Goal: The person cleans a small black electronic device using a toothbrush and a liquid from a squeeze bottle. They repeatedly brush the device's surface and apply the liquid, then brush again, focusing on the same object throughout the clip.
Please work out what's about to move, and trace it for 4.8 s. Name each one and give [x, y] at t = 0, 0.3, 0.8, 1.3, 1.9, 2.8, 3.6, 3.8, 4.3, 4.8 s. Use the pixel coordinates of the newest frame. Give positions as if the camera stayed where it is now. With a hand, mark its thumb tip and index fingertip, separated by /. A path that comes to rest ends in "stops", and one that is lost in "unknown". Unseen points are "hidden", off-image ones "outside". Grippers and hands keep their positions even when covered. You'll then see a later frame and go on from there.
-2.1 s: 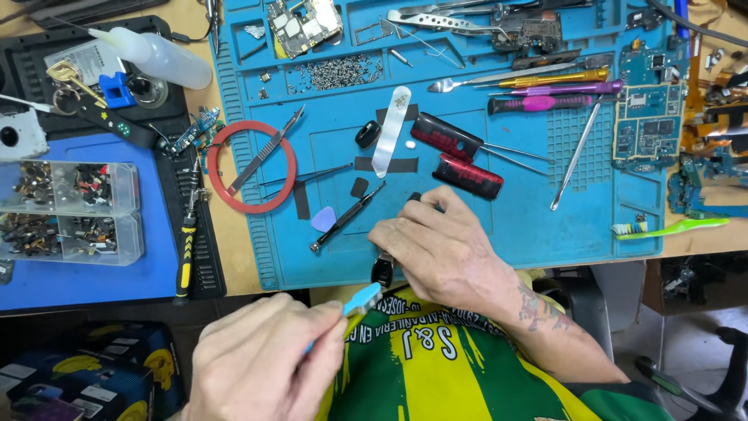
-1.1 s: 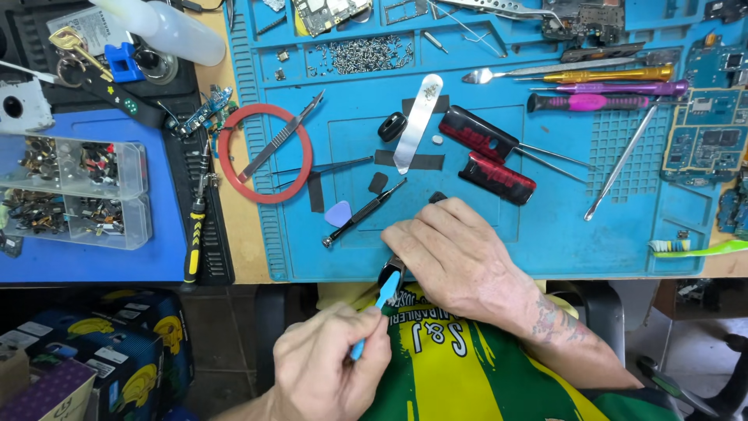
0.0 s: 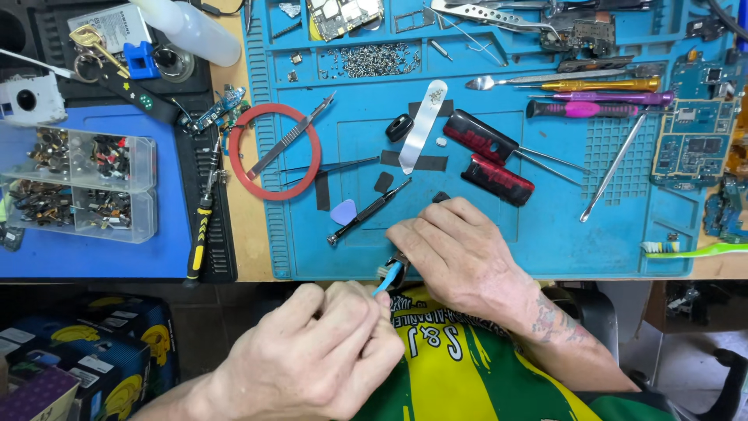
blue toothbrush: [378, 294] [372, 306] [322, 295] [364, 321] [306, 232] stops
translucent squeeze bottle: [193, 30] [193, 30] [193, 30] [193, 30] [193, 30] [183, 122] [339, 382] [350, 379] [363, 374] [371, 367]
left hand: [389, 296]/[364, 321] [371, 319]/[358, 330] [311, 300]/[313, 295] [372, 332]/[357, 326] [303, 234]/[306, 243] [224, 129]/[152, 102] [361, 395]/[319, 349] [374, 389]/[331, 346] [371, 363]/[340, 349] [363, 347]/[341, 367]
right hand: [401, 234]/[395, 232] [407, 237]/[396, 232] [406, 228]/[391, 226] [409, 226]/[393, 228] [406, 231]/[394, 225] [416, 232]/[398, 229] [407, 235]/[402, 234] [407, 238]/[402, 236] stops

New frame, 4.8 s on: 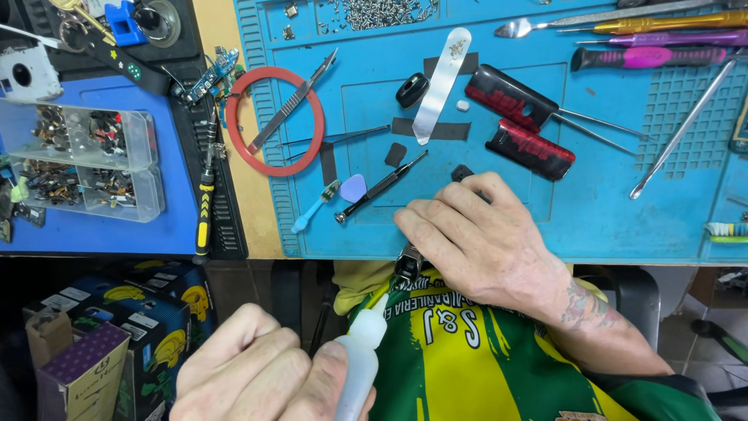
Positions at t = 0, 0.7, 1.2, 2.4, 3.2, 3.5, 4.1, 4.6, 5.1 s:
blue toothbrush: [314, 208] [314, 208] [314, 208] [314, 208] [291, 220] [372, 299] [384, 280] stops
translucent squeeze bottle: [359, 366] [360, 364] [147, 339] outside hidden hidden hidden hidden hidden
small black electronic device: [413, 251] [411, 251] [411, 246] [413, 243] [397, 266] [395, 263] [390, 273] stops
left hand: [354, 339]/[329, 362] [339, 323]/[309, 398] [195, 364]/[120, 306] outside [285, 224]/[277, 229] [346, 314]/[354, 306] [373, 307]/[374, 295] [369, 301]/[368, 290] [369, 297]/[371, 290]
right hand: [408, 220]/[404, 214] [406, 219]/[405, 214] [410, 217]/[398, 209] [418, 215]/[397, 212] [392, 255]/[388, 222] [395, 250]/[385, 225] [402, 229]/[382, 236] [403, 240]/[377, 238] [399, 245]/[369, 240]

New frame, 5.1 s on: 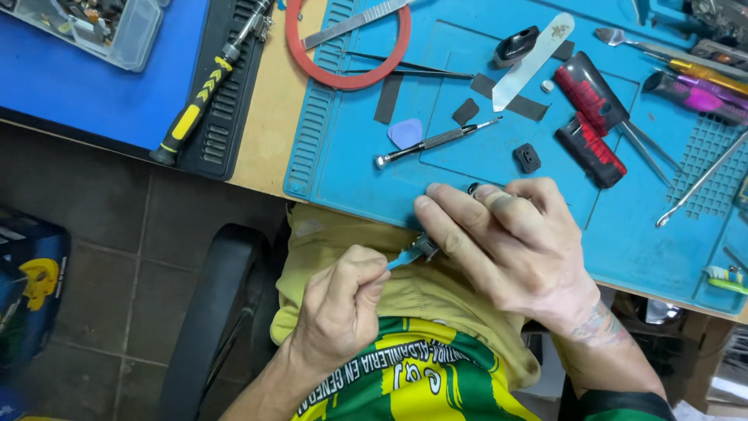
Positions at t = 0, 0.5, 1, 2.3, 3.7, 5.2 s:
blue toothbrush: [389, 267] [400, 258] [413, 249] [378, 268] [393, 284] [417, 255]
left hand: [381, 275]/[382, 269] [383, 258]/[388, 268] [395, 246]/[400, 248] [348, 277]/[365, 274] [401, 297]/[399, 288] [408, 259]/[408, 264]
right hand: [461, 208]/[424, 195] [450, 197]/[414, 199] [442, 204]/[412, 200] [428, 224]/[417, 209] [441, 221]/[417, 210] [455, 201]/[417, 201]

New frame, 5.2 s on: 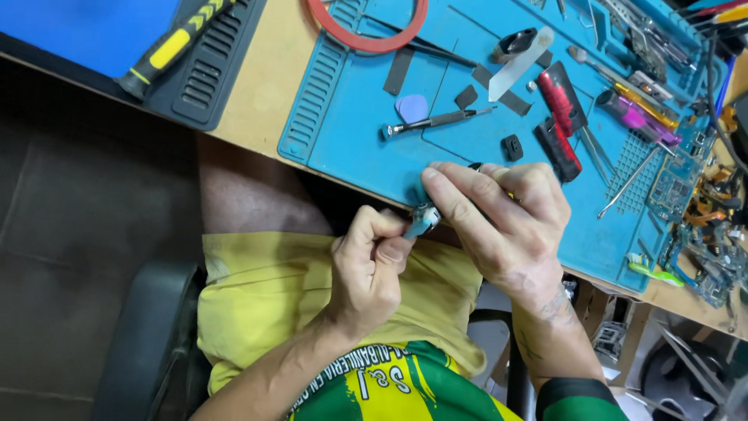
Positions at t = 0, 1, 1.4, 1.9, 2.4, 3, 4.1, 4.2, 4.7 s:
blue toothbrush: [406, 235] [400, 234] [406, 237] [405, 233] [400, 231] [393, 252] [400, 244] [408, 258] [388, 241]
left hand: [400, 238]/[399, 243] [389, 240]/[387, 249] [399, 239]/[394, 248] [398, 232]/[393, 241] [389, 232]/[387, 243] [386, 255]/[384, 262] [389, 252]/[388, 271] [401, 266]/[393, 284] [346, 234]/[363, 252]
right hand: [469, 172]/[432, 169] [451, 181]/[428, 173] [451, 187]/[428, 177] [451, 185]/[427, 175] [455, 190]/[431, 175] [461, 184]/[434, 177] [460, 183]/[433, 178] [457, 189]/[433, 180] [457, 191]/[429, 183]

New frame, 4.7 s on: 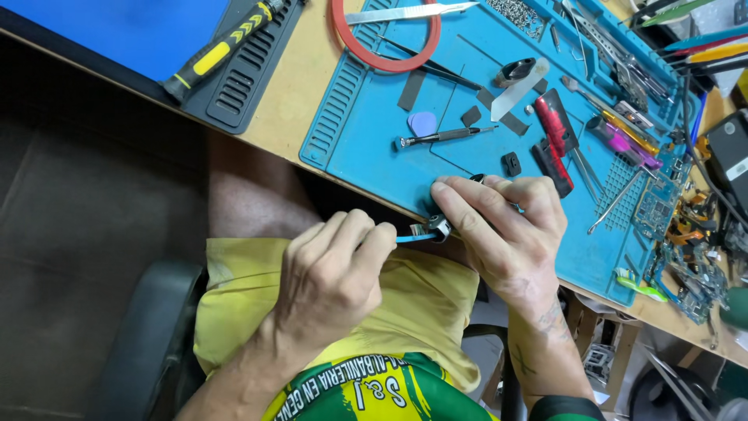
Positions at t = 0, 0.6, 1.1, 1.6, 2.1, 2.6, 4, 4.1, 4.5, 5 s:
blue toothbrush: [400, 240] [439, 239] [482, 239] [478, 236] [486, 244] [475, 243] [396, 237] [396, 235] [400, 242] [411, 253]
small black electronic device: [443, 223] [446, 224] [460, 224] [471, 227] [481, 227] [478, 226] [455, 218] [453, 218] [455, 224] [452, 225]
left hand: [360, 232]/[376, 250] [452, 243]/[448, 233] [465, 260]/[468, 244] [449, 244]/[468, 238] [476, 255]/[470, 251] [470, 247]/[463, 246] [389, 239]/[382, 239] [391, 237]/[383, 238] [397, 244]/[387, 257] [405, 252]/[403, 267]
right hand: [465, 195]/[440, 187] [478, 185]/[446, 180] [482, 196]/[458, 182] [490, 199]/[467, 184] [502, 204]/[473, 183] [496, 206]/[470, 183] [474, 197]/[454, 179] [474, 192]/[451, 178] [482, 197]/[451, 184] [476, 192]/[450, 182]

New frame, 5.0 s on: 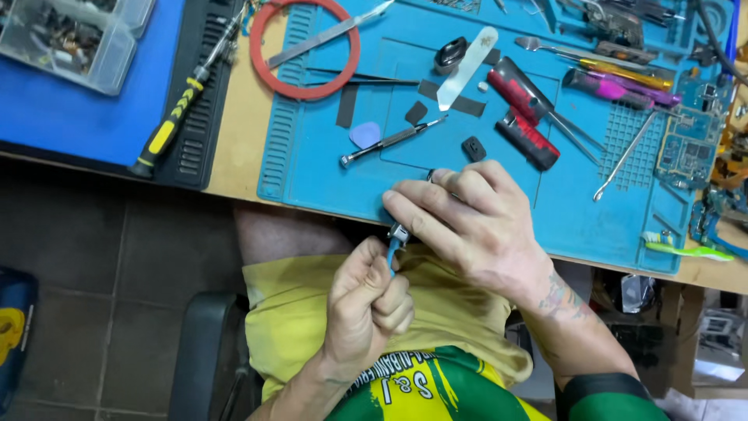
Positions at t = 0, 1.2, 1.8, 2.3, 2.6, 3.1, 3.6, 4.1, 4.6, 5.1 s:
blue toothbrush: [390, 260] [392, 269] [379, 261] [344, 285] [362, 268] [388, 229] [462, 164] [456, 155] [446, 176] [432, 195]
small black electronic device: [402, 232] [403, 237] [407, 239] [426, 220] [452, 202] [458, 177] [456, 185] [451, 185] [453, 183] [448, 188]
left hand: [382, 260]/[385, 275] [384, 273]/[399, 282] [371, 262]/[379, 266] [345, 289]/[347, 279] [361, 276]/[358, 261] [389, 235]/[380, 220] [458, 134]/[448, 131] [463, 118]/[455, 117] [456, 137]/[418, 131] [453, 153]/[400, 160]
right hand: [421, 193]/[391, 190] [418, 215]/[393, 198] [421, 197]/[391, 197] [427, 200]/[411, 178] [467, 170]/[431, 160] [475, 144]/[438, 147] [479, 145]/[463, 172] [478, 152]/[453, 162] [477, 140]/[450, 161] [475, 145]/[450, 165]

